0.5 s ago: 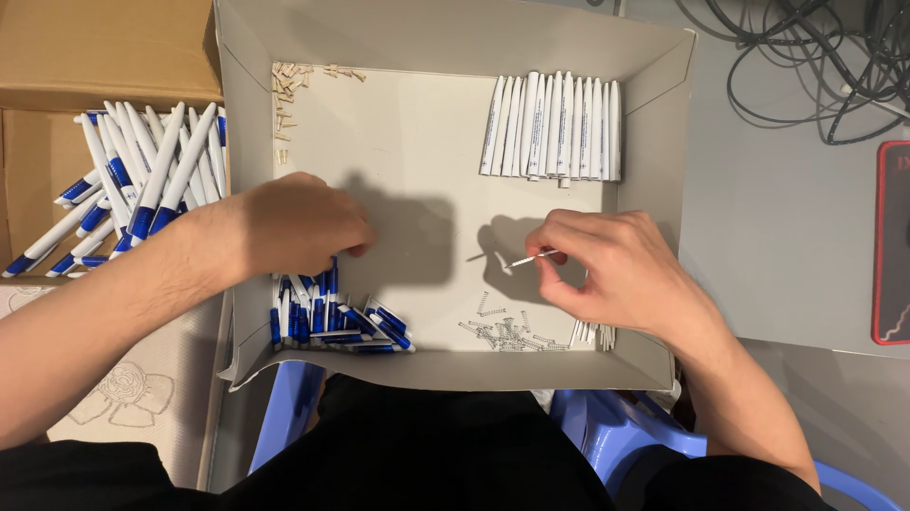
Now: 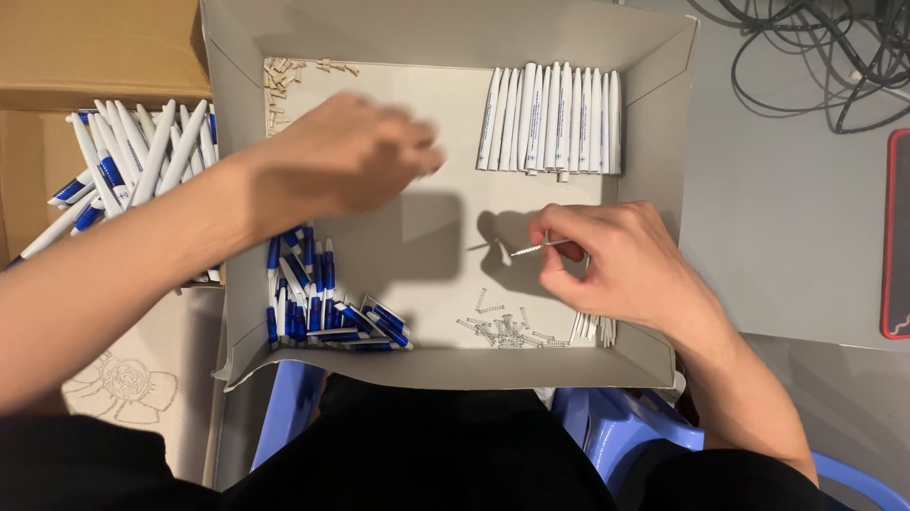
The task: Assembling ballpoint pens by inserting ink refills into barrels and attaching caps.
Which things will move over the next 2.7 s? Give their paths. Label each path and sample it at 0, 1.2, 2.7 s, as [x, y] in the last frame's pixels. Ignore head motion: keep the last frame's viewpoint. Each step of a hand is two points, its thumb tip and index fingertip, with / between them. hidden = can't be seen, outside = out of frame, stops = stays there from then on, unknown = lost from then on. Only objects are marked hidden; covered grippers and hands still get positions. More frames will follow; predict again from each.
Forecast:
thin white ink refill: [540, 246] [628, 190] hidden
white pen barrel: [488, 119] [459, 194] [474, 238]
left hand: [398, 155]/[406, 168] [472, 205]/[482, 194] [463, 255]/[461, 244]
right hand: [564, 255]/[546, 247] [634, 195]/[613, 192] [480, 281]/[473, 235]

